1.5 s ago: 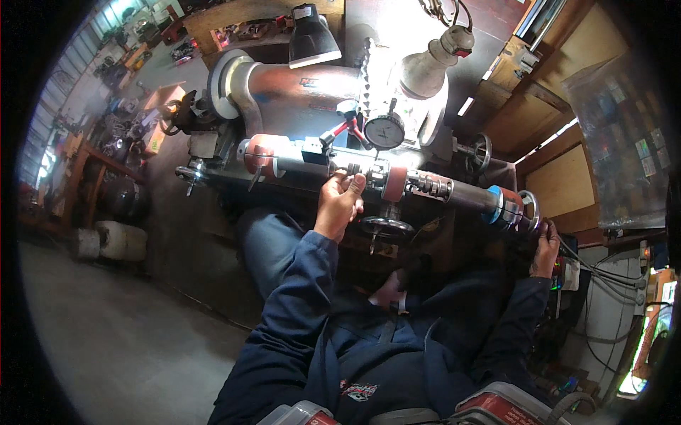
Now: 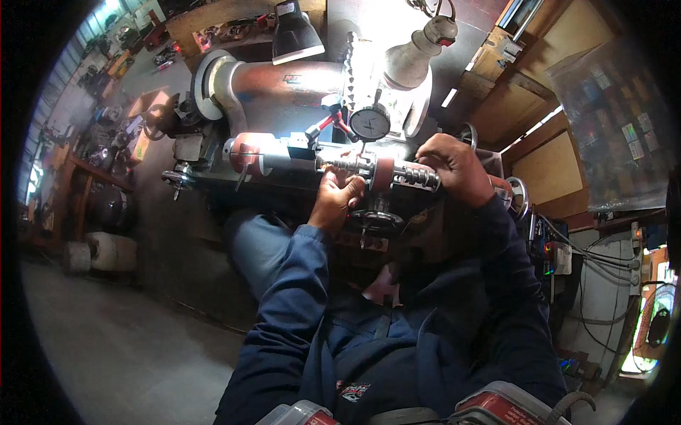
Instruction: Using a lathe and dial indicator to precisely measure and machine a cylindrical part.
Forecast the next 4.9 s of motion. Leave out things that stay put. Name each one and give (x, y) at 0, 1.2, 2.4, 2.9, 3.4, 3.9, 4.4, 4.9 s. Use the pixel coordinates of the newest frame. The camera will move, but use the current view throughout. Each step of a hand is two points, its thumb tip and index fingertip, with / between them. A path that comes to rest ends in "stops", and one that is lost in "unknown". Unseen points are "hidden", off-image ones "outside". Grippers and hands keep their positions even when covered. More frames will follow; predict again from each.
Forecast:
left hand: (362, 176)/(353, 153) (366, 178)/(357, 152) (365, 177)/(362, 156) (365, 177)/(363, 160) (364, 176)/(359, 152) (362, 169)/(353, 172) (341, 165)/(347, 177) (345, 167)/(342, 170)
right hand: (425, 159)/(426, 154) (415, 166)/(414, 162) (411, 160)/(415, 156) (410, 160)/(420, 158) (413, 151)/(424, 150) (529, 193)/(530, 189) (533, 210)/(526, 209) (531, 182)/(526, 185)

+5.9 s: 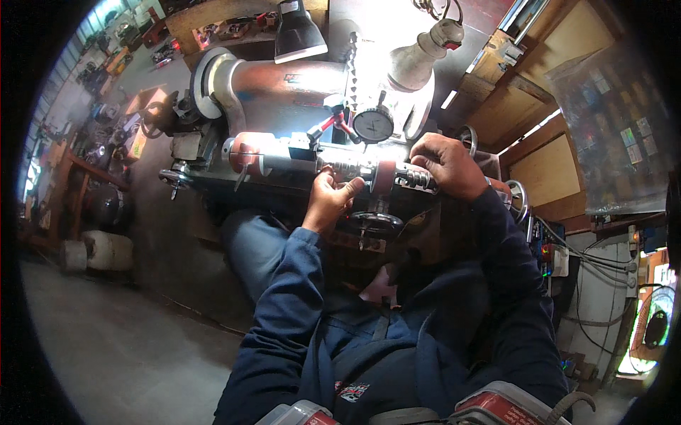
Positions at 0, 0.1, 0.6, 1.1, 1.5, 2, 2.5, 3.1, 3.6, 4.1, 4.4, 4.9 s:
left hand: (362, 177)/(354, 168) (363, 177)/(355, 168) (364, 179)/(355, 171) (364, 177)/(355, 168) (364, 177)/(356, 170) (365, 177)/(357, 170) (364, 177)/(358, 155) (358, 170)/(342, 179) (347, 169)/(347, 173) (343, 168)/(344, 171) (345, 169)/(341, 169) (346, 169)/(340, 167)
right hand: (419, 159)/(419, 155) (415, 162)/(414, 157) (412, 165)/(410, 157) (410, 167)/(407, 160) (408, 161)/(408, 157) (406, 158)/(411, 156) (431, 147)/(431, 141) (523, 212)/(520, 207) (534, 209)/(528, 207) (526, 181)/(519, 185) (511, 192)/(506, 190) (516, 220)/(512, 214)

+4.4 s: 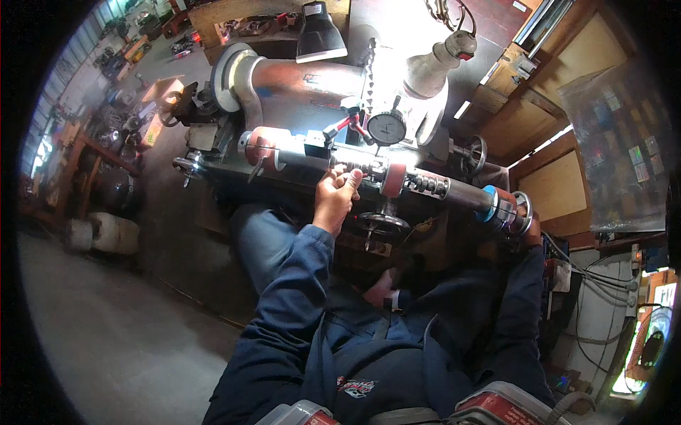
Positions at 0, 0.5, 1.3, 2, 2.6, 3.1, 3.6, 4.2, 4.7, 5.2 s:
left hand: (356, 170)/(352, 170) (357, 170)/(352, 168) (395, 233)/(385, 234) (393, 236)/(382, 233) (393, 236)/(380, 233) (393, 236)/(381, 233) (391, 236)/(382, 233) (391, 236)/(382, 233) (390, 235)/(380, 233) (396, 252)/(392, 245)
right hand: (517, 204)/(512, 203) (520, 232)/(517, 227) (541, 203)/(532, 205) (515, 205)/(511, 200) (511, 217)/(506, 216) (525, 231)/(518, 226) (539, 206)/(532, 207) (528, 194)/(521, 195) (517, 202)/(511, 196) (524, 228)/(515, 220)

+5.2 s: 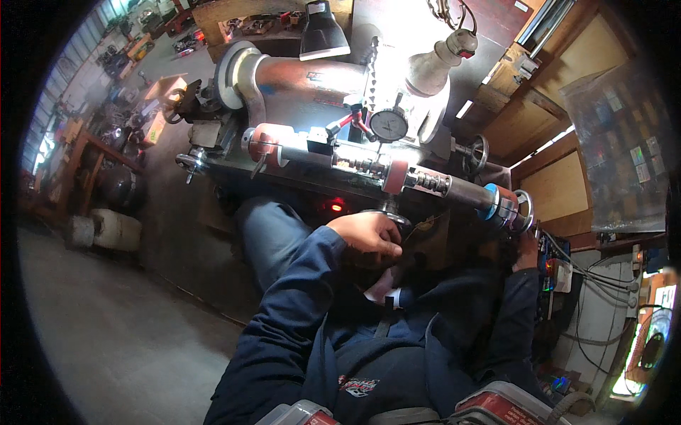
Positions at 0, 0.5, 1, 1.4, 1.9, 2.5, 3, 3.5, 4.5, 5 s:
left hand: (398, 249)/(394, 242) (457, 273)/(471, 259) (361, 159)/(359, 159) (366, 163)/(363, 160) (372, 165)/(367, 162) (375, 165)/(370, 166) (377, 166)/(372, 169) (376, 167)/(373, 169) (441, 251)/(435, 247) (434, 250)/(431, 249)
right hand: (527, 226)/(518, 219) (476, 253)/(469, 230) (528, 197)/(529, 191) (526, 215)/(528, 210) (522, 218)/(526, 215) (524, 217)/(527, 215) (523, 216)/(527, 215) (523, 217)/(527, 216) (536, 229)/(534, 225) (540, 197)/(533, 199)

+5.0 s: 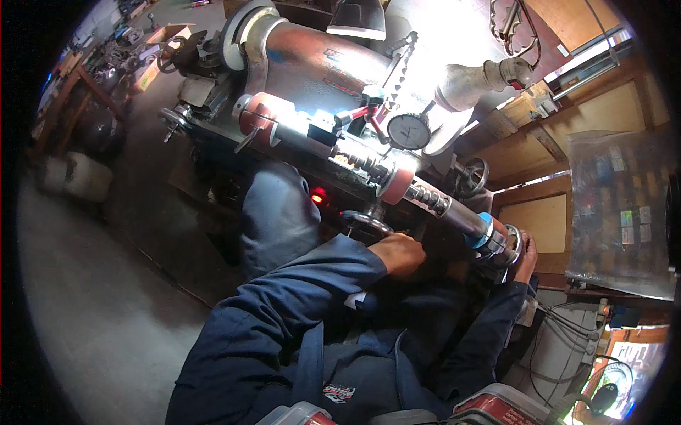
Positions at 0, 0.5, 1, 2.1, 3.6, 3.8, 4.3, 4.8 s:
right hand: (525, 234)/(517, 234) (509, 228)/(502, 224) (503, 259)/(498, 253) (516, 231)/(510, 231) (530, 241)/(521, 244) (528, 232)/(518, 236) (480, 249)/(482, 231) (494, 257)/(494, 248)

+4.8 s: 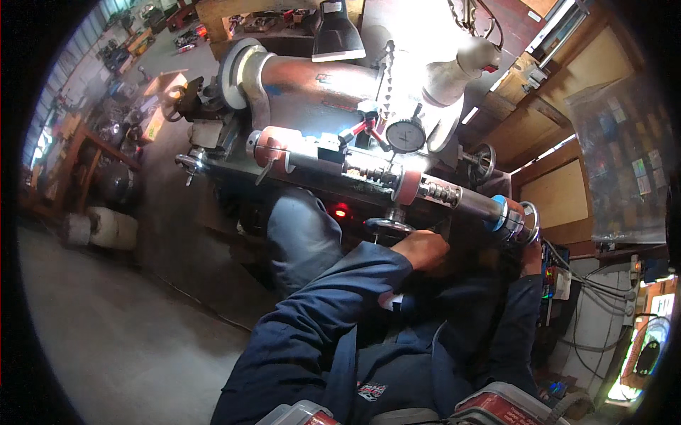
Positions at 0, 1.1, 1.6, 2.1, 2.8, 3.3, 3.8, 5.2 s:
right hand: (519, 236)/(518, 228) (544, 232)/(540, 232) (545, 209)/(538, 211) (525, 210)/(521, 206) (530, 241)/(526, 240) (545, 231)/(536, 230) (549, 215)/(540, 218) (527, 240)/(522, 239)

